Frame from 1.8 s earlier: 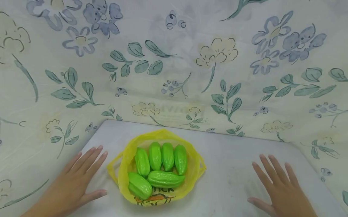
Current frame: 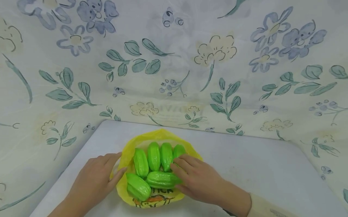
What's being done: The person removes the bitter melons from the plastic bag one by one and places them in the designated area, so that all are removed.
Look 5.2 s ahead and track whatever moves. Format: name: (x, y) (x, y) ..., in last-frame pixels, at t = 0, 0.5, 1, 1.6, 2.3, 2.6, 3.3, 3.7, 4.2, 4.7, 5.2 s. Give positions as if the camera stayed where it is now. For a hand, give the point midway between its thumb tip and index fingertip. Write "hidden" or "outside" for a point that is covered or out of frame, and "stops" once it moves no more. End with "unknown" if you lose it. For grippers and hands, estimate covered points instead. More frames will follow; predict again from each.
green bitter melon: (164, 179) (164, 179) (163, 180) (164, 179) (165, 177) (167, 174) (170, 173) (175, 172) (191, 166) (210, 160) (219, 155)
right hand: (164, 176) (159, 181) (159, 184) (160, 182) (163, 180) (165, 176) (168, 175) (173, 174) (187, 170) (204, 165) (213, 159)

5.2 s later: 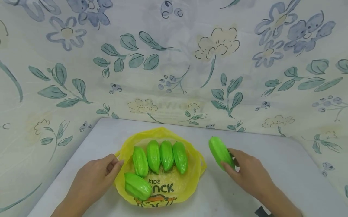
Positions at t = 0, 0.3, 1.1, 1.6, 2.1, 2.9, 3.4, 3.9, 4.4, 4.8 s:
right hand: (214, 157) (216, 155) (215, 157) (215, 161) (215, 158) (218, 149) (194, 146) (170, 162) (172, 164) (172, 165)

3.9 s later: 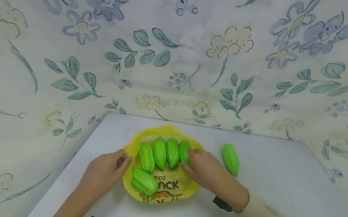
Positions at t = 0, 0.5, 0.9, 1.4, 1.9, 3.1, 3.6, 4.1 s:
green bitter melon: (185, 153) (185, 152) (185, 152) (185, 153) (185, 152) (191, 151) (212, 150) (233, 153)
right hand: (176, 160) (178, 161) (178, 163) (178, 163) (179, 162) (184, 156) (205, 154) (225, 155)

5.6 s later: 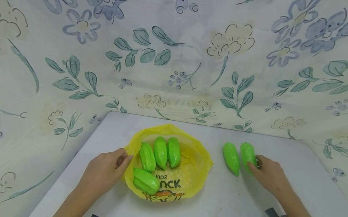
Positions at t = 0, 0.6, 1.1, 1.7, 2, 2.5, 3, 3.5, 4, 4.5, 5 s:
right hand: (241, 159) (238, 159) (238, 159) (237, 157) (237, 154) (210, 147) (172, 150) (165, 159) (166, 160) stops

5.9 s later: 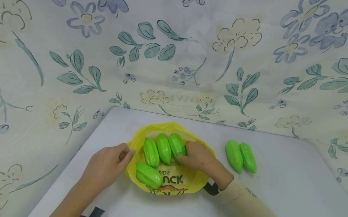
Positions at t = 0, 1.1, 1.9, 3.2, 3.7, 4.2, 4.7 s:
green bitter melon: (178, 147) (177, 148) (200, 149) (241, 152) (235, 152) (231, 152) (224, 153)
right hand: (173, 155) (174, 155) (194, 155) (234, 159) (229, 155) (224, 156) (217, 159)

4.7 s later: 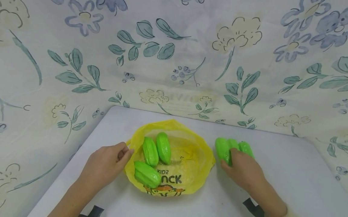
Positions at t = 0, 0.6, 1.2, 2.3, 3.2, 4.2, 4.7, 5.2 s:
right hand: (216, 159) (213, 160) (213, 160) (214, 157) (215, 155) (163, 164) (147, 179) (146, 184)

